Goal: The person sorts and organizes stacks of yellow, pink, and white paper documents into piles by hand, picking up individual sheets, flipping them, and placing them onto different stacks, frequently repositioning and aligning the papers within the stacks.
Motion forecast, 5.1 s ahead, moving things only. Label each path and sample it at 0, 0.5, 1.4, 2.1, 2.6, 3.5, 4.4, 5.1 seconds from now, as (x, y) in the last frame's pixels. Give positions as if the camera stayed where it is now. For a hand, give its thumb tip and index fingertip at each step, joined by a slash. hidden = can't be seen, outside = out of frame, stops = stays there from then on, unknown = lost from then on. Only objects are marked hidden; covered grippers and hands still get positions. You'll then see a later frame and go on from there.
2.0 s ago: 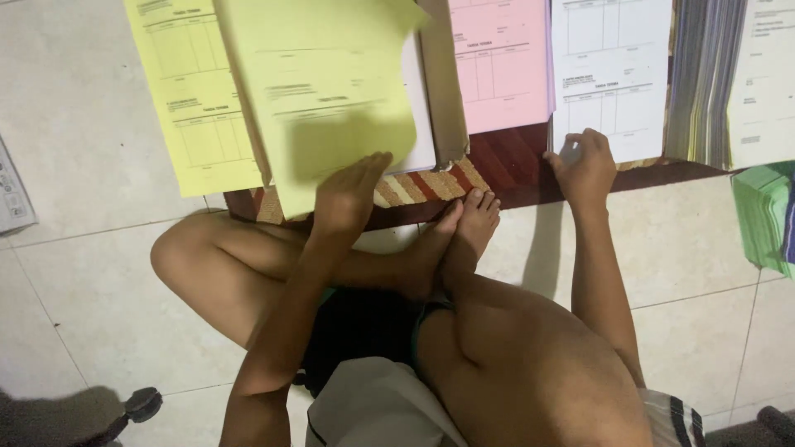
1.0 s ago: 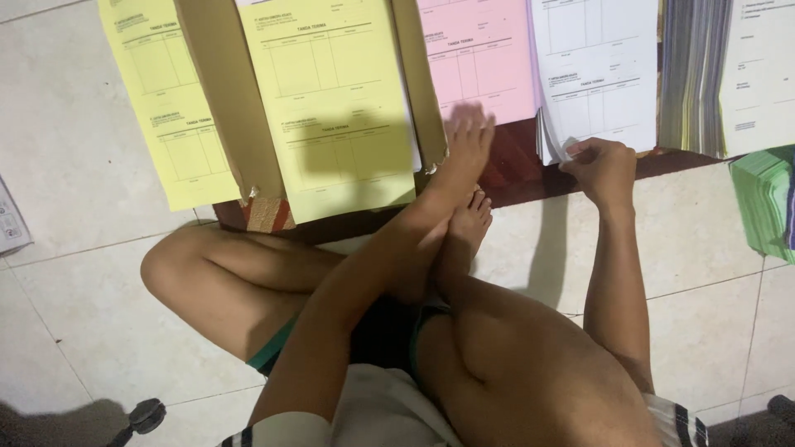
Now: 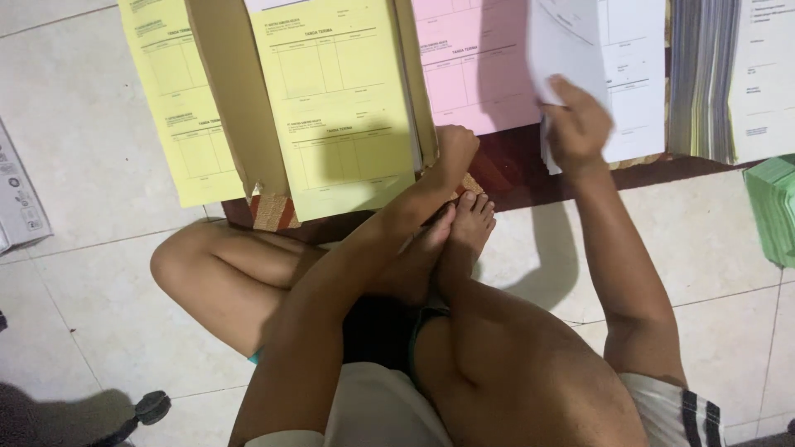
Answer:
white form sheet: (565, 43) (539, 45) (431, 72) (294, 153) (318, 75) (293, 8) stops
pink form sheet: (472, 50) (449, 53) (361, 50) hidden hidden hidden hidden hidden
yellow form sheet: (176, 97) (176, 97) (176, 97) (176, 97) (190, 101) (243, 112) (346, 122) (342, 116)
white form sheet: (631, 68) (631, 68) (631, 68) (631, 68) (631, 68) (631, 68) (597, 56) (600, 66)
left hand: (449, 151)/(459, 158) (469, 131)/(470, 140) (310, 207)/(298, 202) (255, 187)/(257, 180) (254, 183)/(248, 186) (368, 176)/(368, 171) (399, 225)/(399, 217) (425, 235)/(425, 234)
right hand: (550, 102)/(545, 89) (500, 112)/(489, 109) (440, 146)/(431, 129) (347, 257)/(310, 246) (351, 187)/(337, 159) (554, 140)/(568, 136) (583, 162)/(575, 152) (580, 177)/(585, 165)

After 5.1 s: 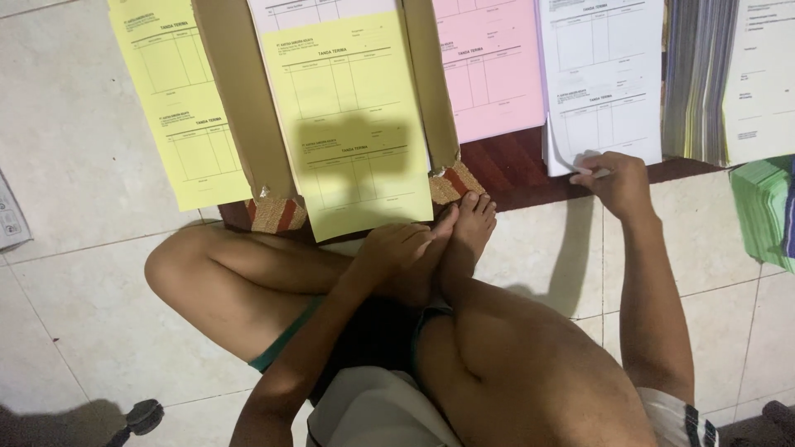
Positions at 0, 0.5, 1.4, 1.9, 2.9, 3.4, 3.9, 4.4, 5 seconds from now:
white form sheet: (602, 75) (664, 75) (601, 52) (580, 44) (520, 54) (494, 53) (388, 106) (333, 126) (333, 89)
pink form sheet: (488, 50) (488, 50) (488, 50) (488, 50) (452, 55) (429, 61) (212, 196) hidden hidden
left hand: (431, 239)/(431, 239) (486, 212)/(492, 198) (463, 141)/(463, 149) (462, 134)/(460, 141) (477, 133)/(473, 139) (504, 139)/(510, 129) (346, 256)/(344, 246) (281, 262)/(286, 258) (329, 212)/(320, 203)
right hand: (577, 180)/(582, 169) (721, 128)/(732, 137) (580, 113)/(565, 124) (550, 117)/(535, 127) (498, 128)/(497, 123) (487, 122)/(491, 125) (379, 194)/(369, 192) (342, 261)/(324, 251) (360, 200)/(348, 179)

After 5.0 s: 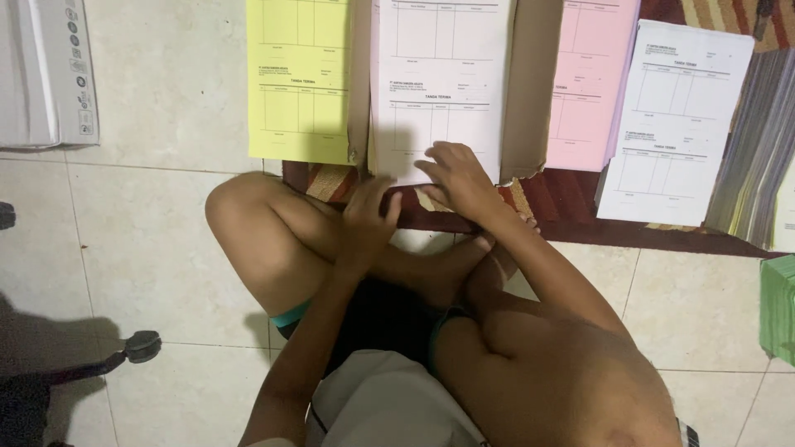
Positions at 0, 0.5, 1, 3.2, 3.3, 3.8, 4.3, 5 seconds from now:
left hand: (398, 190)/(394, 179) (425, 84)/(384, 50) (445, 171)/(445, 118) (484, 176)/(467, 97) (449, 161)/(441, 77) (290, 95)/(273, 95) (325, 111)/(295, 79) (347, 184)/(338, 140)
right hand: (423, 189)/(418, 167) (436, 185)/(434, 178) (436, 189)/(434, 160) (497, 215)/(513, 208) (488, 199)/(507, 177) (562, 81)/(569, 86) (520, 111)/(563, 80) (523, 178)/(526, 170)

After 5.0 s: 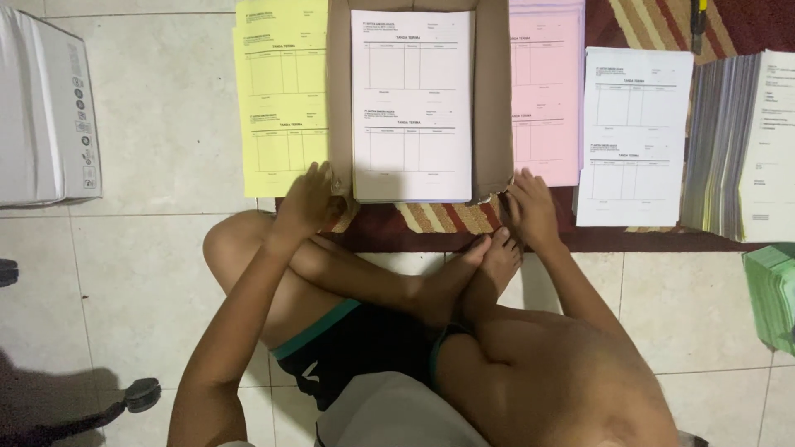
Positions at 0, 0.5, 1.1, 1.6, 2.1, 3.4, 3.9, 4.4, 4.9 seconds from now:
left hand: (341, 214)/(330, 174) (301, 180)/(307, 175) (301, 181)/(299, 181) (299, 177)/(293, 170) (296, 179)/(291, 172) (289, 176)/(271, 190) (292, 177)/(274, 192) stops
right hand: (505, 195)/(507, 187) (573, 218)/(595, 204) (604, 228)/(603, 216) (594, 226)/(593, 223) (585, 227)/(591, 224) (616, 226)/(616, 220) (616, 226)/(612, 225) (612, 231)/(616, 230) (605, 234)/(605, 229)

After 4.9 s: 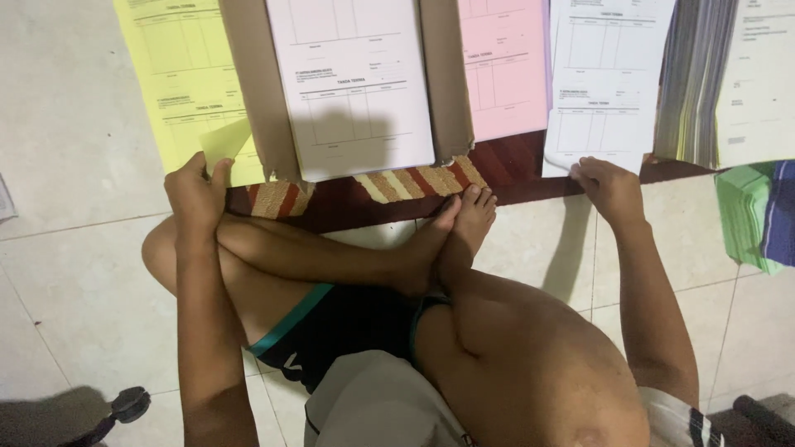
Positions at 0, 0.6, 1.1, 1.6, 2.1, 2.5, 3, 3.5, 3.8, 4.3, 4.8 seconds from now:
yellow form sheet: (193, 72) (189, 71) (190, 72) (320, 87) (346, 90) (351, 98) (351, 98) (351, 98) hidden hidden hidden
white form sheet: (606, 75) (666, 72) (513, 62) (509, 62) (509, 52) (553, 24) (422, 68) (358, 118) (349, 51) (347, 50) (352, 61)
pink form sheet: (504, 47) (504, 47) (504, 47) (473, 39) (459, 31) (504, 45) (269, 232) hidden hidden hidden hidden
left hand: (228, 160)/(212, 177) (206, 145)/(192, 180) (226, 149)/(240, 153) (365, 163)/(368, 151) (376, 194)/(379, 179) (253, 209)/(251, 189) (264, 187)/(239, 137) (236, 161)/(237, 161) (226, 164)/(224, 151) (239, 168)/(231, 162) (212, 148)/(208, 154)
right hand: (578, 174)/(579, 169) (672, 132)/(670, 129) (457, 147)/(462, 126) (472, 141)/(472, 131) (472, 134)/(472, 131) (559, 69)/(556, 58) (369, 161)/(368, 159) (364, 243)/(338, 232) (371, 176)/(349, 135) (371, 175)/(365, 161) (558, 146)/(570, 141)

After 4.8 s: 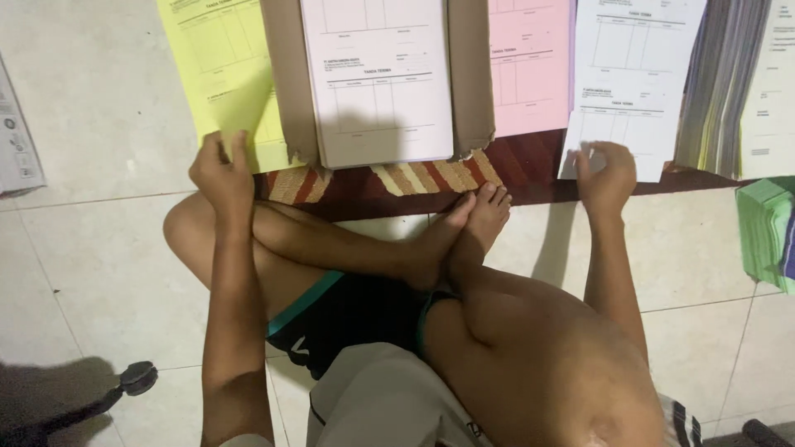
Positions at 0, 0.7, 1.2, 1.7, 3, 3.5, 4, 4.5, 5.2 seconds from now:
yellow form sheet: (226, 72) (305, 70) (379, 87) stops
white form sheet: (631, 82) (631, 85) (630, 84) (628, 82) (628, 89) (645, 91) (648, 91) (642, 89) (627, 91)
left hand: (239, 133)/(235, 139) (381, 130)/(373, 132) (410, 174)/(404, 175) (436, 236)/(436, 233) (514, 198)/(515, 196) (548, 154)/(538, 163) (549, 152)/(540, 155) (551, 155)/(541, 160) (546, 156)/(533, 165)
right hand: (578, 150)/(590, 146) (557, 157)/(577, 163) (571, 154)/(584, 159) (579, 181)/(581, 164) (562, 177)/(566, 175) (550, 183)/(561, 174) (554, 168)/(561, 161) (544, 168)/(556, 158) (528, 172)/(552, 150)

